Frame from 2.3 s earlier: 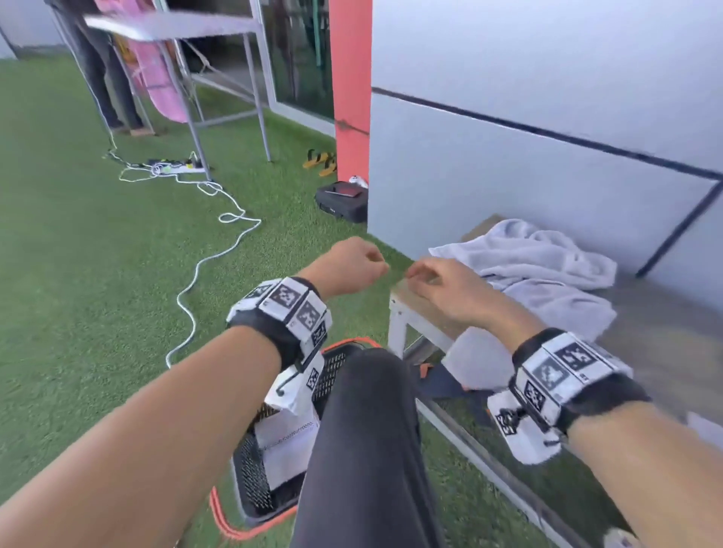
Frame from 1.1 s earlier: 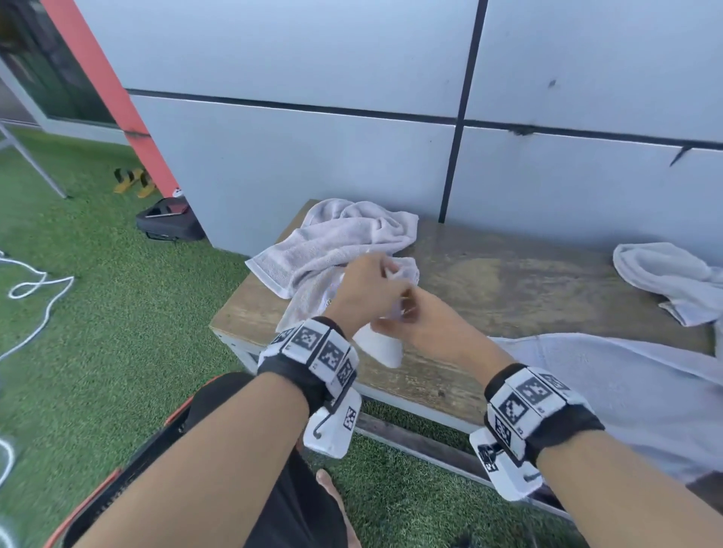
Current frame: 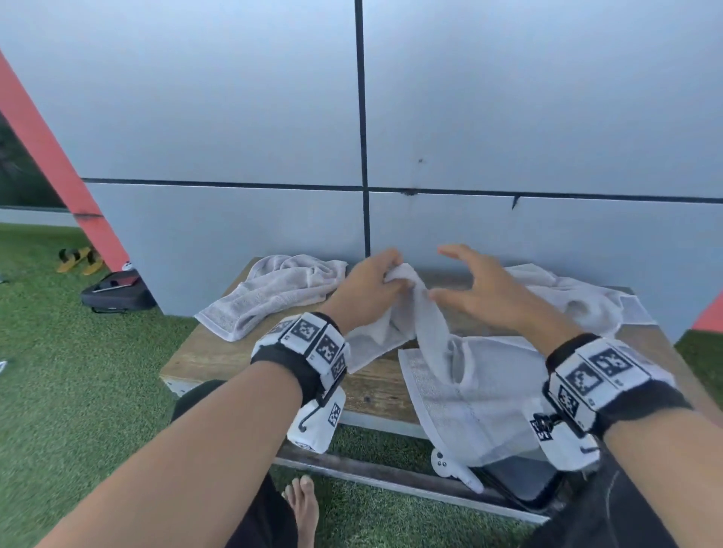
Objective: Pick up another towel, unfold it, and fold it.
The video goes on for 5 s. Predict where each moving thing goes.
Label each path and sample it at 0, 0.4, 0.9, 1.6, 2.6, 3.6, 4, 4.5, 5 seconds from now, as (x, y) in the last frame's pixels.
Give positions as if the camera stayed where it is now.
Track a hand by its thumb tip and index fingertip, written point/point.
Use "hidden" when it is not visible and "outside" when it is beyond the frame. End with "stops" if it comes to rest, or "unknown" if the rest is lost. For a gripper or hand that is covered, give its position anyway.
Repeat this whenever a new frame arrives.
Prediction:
white towel with checkered stripe: (407, 316) (416, 295) (384, 281) (391, 302) (378, 309) (378, 347) (382, 350) (389, 302) (414, 216)
left hand: (406, 280)/(398, 279) (375, 285)/(367, 297) (356, 219)/(376, 228) (394, 240)/(395, 229) (383, 259)/(374, 257) (401, 326)/(386, 326) (365, 333)/(352, 334) (384, 281)/(372, 290) (384, 190)/(377, 193)
right hand: (430, 292)/(436, 254) (464, 231)/(446, 226) (389, 272)/(397, 275) (417, 249)/(413, 227) (386, 250)/(384, 255) (398, 299)/(392, 299) (428, 327)/(424, 327) (422, 294)/(418, 299) (467, 190)/(466, 188)

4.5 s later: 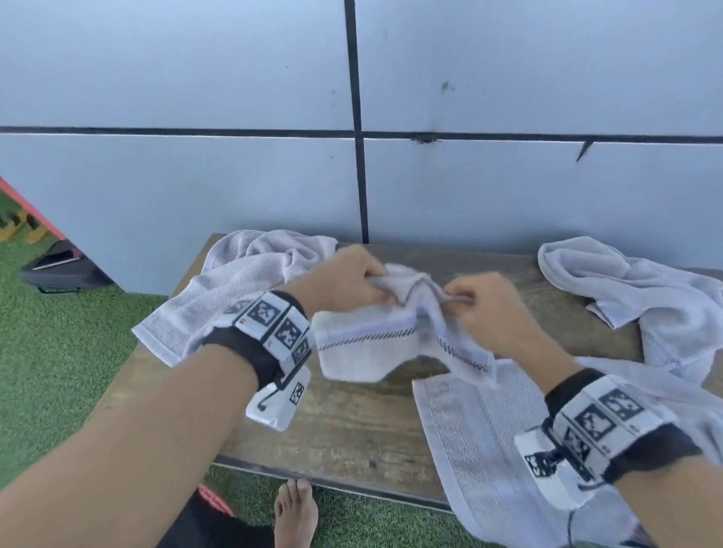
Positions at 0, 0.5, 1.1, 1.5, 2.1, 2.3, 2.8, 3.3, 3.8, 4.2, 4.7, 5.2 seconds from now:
white towel with checkered stripe: (401, 328) (435, 185) (444, 180) (444, 222) (454, 327) (468, 400) (431, 465) (425, 384) (429, 360) (431, 362) (440, 382) (462, 454)
left hand: (393, 293)/(375, 307) (388, 140)/(378, 146) (344, 120)/(351, 131) (329, 191)/(335, 200) (280, 263)/(267, 300) (272, 304)/(258, 345) (284, 362)/(266, 397) (321, 284)/(314, 305) (343, 267)/(343, 275) (357, 274)/(356, 274) (430, 317)/(440, 289) (481, 376)/(465, 366)
right hand: (449, 307)/(443, 316) (522, 139)/(519, 134) (565, 131)/(566, 139) (580, 208)/(577, 214) (683, 313)/(677, 327) outside/(718, 394) (622, 413)/(643, 449) (555, 308)/(564, 324) (513, 275)/(510, 280) (498, 279)/(498, 281) (475, 304)/(486, 298) (491, 388)/(498, 360)

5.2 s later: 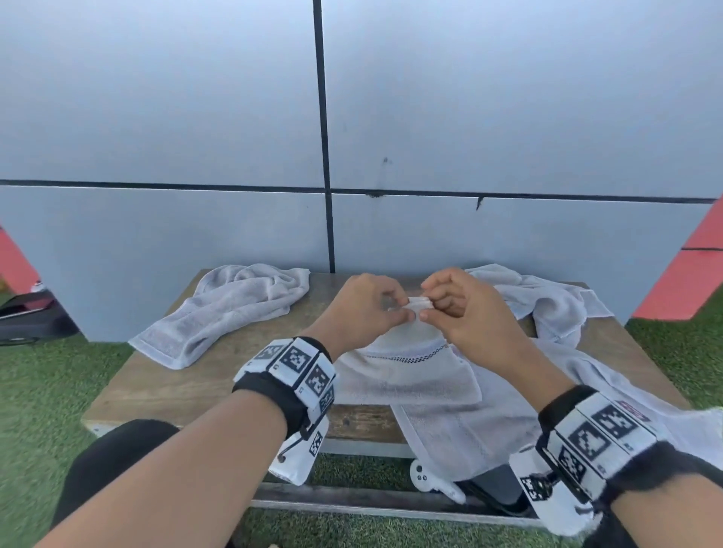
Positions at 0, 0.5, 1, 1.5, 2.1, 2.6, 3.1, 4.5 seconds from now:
white towel with checkered stripe: (407, 364) (398, 351) (398, 351) (401, 352) (400, 353) (397, 344) (388, 346) (370, 236)
left hand: (414, 312)/(405, 309) (399, 307)/(389, 306) (395, 302)/(387, 301) (399, 305)/(391, 305) (413, 313)/(393, 319) (367, 310)/(341, 319) (319, 312)/(308, 319) (273, 180)/(271, 177)
right hand: (420, 314)/(421, 293) (403, 303)/(408, 293) (399, 300)/(401, 290) (402, 305)/(410, 289) (408, 302)/(412, 289) (453, 284)/(461, 272) (466, 295)/(469, 285) (481, 182)/(482, 172)

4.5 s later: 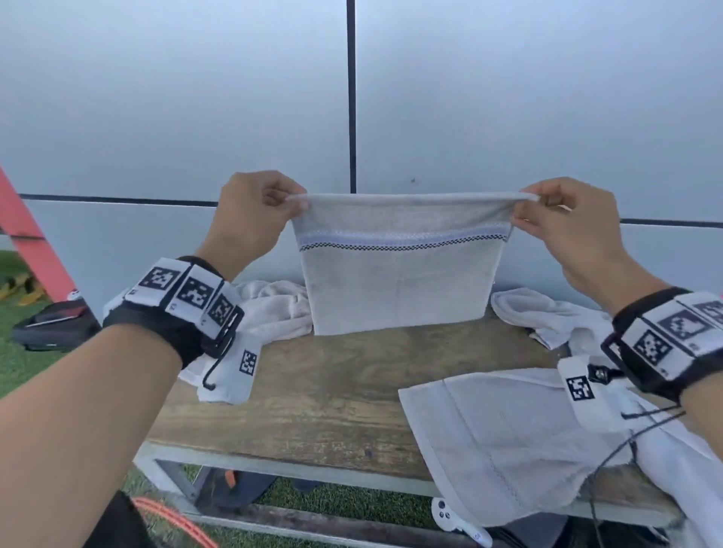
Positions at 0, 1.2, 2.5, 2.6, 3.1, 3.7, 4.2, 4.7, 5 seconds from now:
white towel with checkered stripe: (401, 260) (391, 386) (373, 314) (372, 307) (367, 382) stops
left hand: (305, 202)/(303, 199) (315, 360)/(308, 370) (287, 304)/(289, 299) (283, 314)/(285, 307) (289, 404)/(275, 402) (277, 400)/(270, 406) (321, 380)/(316, 362) (361, 375)/(358, 346) (350, 373)/(341, 345)
right hand: (519, 207)/(521, 197) (459, 347)/(457, 352) (457, 294)/(458, 289) (460, 299)/(459, 294) (453, 388)/(458, 402) (458, 390)/(474, 399) (417, 378)/(418, 363) (373, 385)/(375, 355) (392, 379)/(396, 350)

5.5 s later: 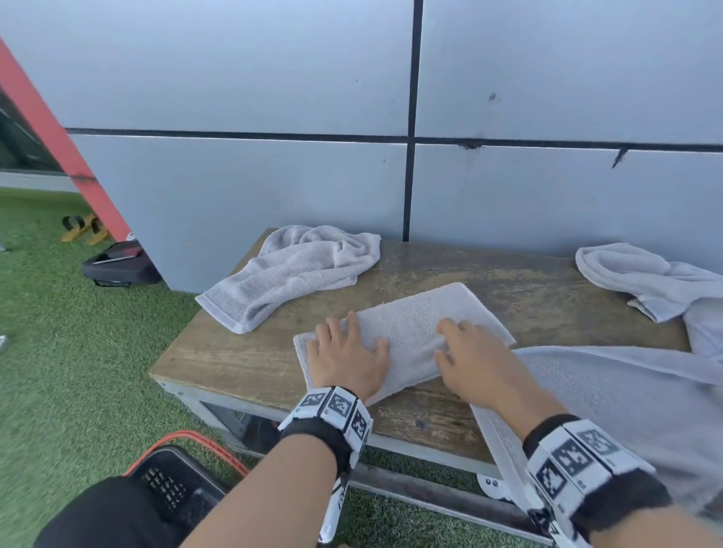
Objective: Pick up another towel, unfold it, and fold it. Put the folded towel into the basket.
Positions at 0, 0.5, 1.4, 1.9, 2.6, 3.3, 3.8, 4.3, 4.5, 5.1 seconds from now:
white towel with checkered stripe: (404, 339) (388, 365) (400, 338) (406, 367) (409, 356) (412, 356) (404, 345) (395, 348) (360, 324) outside
left hand: (383, 337)/(352, 313) (359, 381)/(339, 378) (358, 393)/(372, 339) (363, 339)/(354, 370) (368, 323)/(362, 339) (385, 318)/(377, 312) (390, 331)/(367, 297) (381, 344)/(368, 354) (347, 310)/(341, 305) outside
right hand: (438, 345)/(438, 334) (431, 392)/(415, 354) (424, 368)/(418, 357) (443, 340)/(451, 359) (449, 340)/(456, 350) (435, 327)/(445, 309) (416, 344)/(432, 320) (404, 357)/(435, 351) (380, 322)/(401, 330) outside/(33, 373)

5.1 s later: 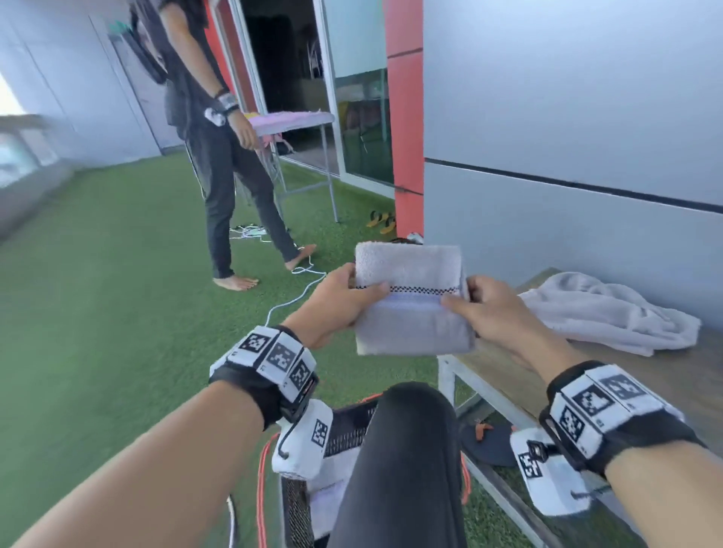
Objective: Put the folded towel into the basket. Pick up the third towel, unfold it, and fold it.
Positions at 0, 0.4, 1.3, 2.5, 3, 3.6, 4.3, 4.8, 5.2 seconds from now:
white towel with checkered stripe: (411, 298) (393, 357) (388, 457) hidden hidden hidden hidden hidden hidden
plain white towel: (604, 314) (604, 314) (604, 314) (604, 314) (604, 314) (613, 308) (687, 354) outside outside
left hand: (391, 284)/(379, 275) (372, 351)/(365, 347) (378, 460)/(379, 457) (426, 324)/(422, 333) (512, 335)/(509, 339) (572, 316)/(583, 316) outside outside outside
right hand: (439, 297)/(451, 305) (411, 356)/(427, 353) (418, 460)/(402, 448) (451, 349)/(450, 345) (546, 348)/(549, 351) (577, 335)/(584, 328) outside outside outside

